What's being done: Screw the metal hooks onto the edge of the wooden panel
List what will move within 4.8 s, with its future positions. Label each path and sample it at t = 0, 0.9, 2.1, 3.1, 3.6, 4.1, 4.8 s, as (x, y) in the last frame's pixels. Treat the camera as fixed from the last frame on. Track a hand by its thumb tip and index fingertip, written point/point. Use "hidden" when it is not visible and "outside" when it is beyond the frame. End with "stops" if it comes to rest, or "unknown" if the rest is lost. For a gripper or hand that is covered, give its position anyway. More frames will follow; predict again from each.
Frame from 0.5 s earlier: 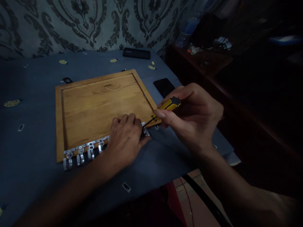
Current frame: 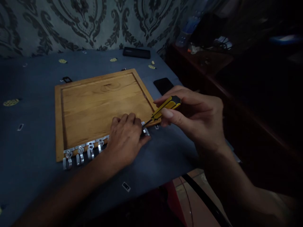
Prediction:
yellow and black screwdriver: (160, 111) (163, 111) (231, 120) (166, 117) (162, 121) (162, 122) (159, 115)
right hand: (156, 111)/(155, 107) (154, 108)/(165, 110) (263, 109)/(216, 102) (163, 118)/(162, 112) (159, 130)/(153, 121) (165, 132)/(157, 120) (145, 118)/(162, 117)

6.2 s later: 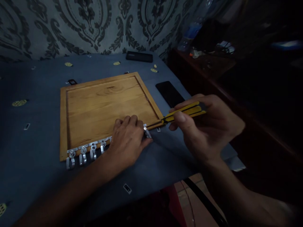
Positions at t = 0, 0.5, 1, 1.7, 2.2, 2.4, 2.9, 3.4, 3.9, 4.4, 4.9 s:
yellow and black screwdriver: (172, 117) (167, 118) (163, 118) (163, 113) (162, 115) (162, 116) (169, 116) (165, 116) (163, 120) (164, 115) (167, 116)
right hand: (172, 112)/(178, 112) (158, 117)/(167, 116) (158, 122)/(157, 117) (154, 111)/(158, 106) (151, 118)/(161, 118) (152, 117)/(163, 118) (167, 108)/(169, 110) (158, 114)/(164, 114) (158, 124)/(156, 117) (156, 111)/(164, 116) (161, 111)/(166, 116)

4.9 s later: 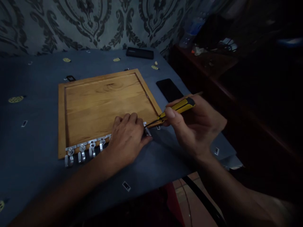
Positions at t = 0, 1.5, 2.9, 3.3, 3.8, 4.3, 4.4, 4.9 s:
yellow and black screwdriver: (168, 113) (160, 115) (164, 116) (164, 117) (182, 111) (168, 116) (167, 116) (164, 120)
right hand: (162, 108)/(167, 114) (157, 114)/(156, 107) (157, 120)/(161, 114) (152, 119)/(167, 120) (181, 108)/(186, 108) (164, 110)/(173, 116) (164, 111)/(172, 116) (159, 123)/(159, 116)

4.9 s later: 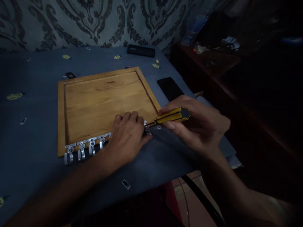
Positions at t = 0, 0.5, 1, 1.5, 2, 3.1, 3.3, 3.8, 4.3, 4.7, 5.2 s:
yellow and black screwdriver: (165, 118) (173, 113) (169, 117) (165, 117) (165, 115) (165, 115) (166, 114) (173, 113) (169, 116) (163, 113) (165, 113)
right hand: (160, 121)/(160, 114) (172, 111)/(173, 106) (169, 116)/(170, 110) (162, 120)/(160, 113) (159, 114)/(167, 117) (154, 112)/(160, 113) (161, 110)/(166, 111) (172, 104)/(174, 108) (161, 112)/(166, 113) (156, 120)/(154, 112) (156, 116)/(161, 112)

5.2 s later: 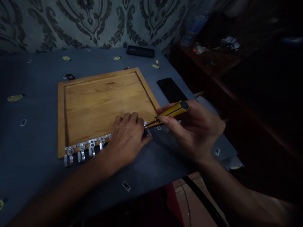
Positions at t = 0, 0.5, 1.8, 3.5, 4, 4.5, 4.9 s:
yellow and black screwdriver: (165, 115) (185, 117) (162, 121) hidden (168, 114) (166, 115) (164, 116)
right hand: (155, 117)/(161, 113) (174, 114)/(183, 110) (157, 128)/(152, 120) unknown

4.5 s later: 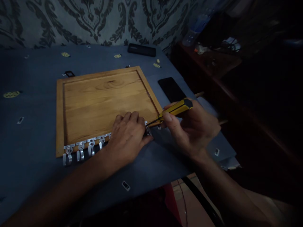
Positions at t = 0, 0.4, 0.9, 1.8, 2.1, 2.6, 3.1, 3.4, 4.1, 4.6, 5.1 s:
yellow and black screwdriver: (168, 115) (166, 116) (166, 114) (185, 109) (188, 103) (186, 107) (184, 108) (183, 109) (172, 112) (169, 113) (167, 113)

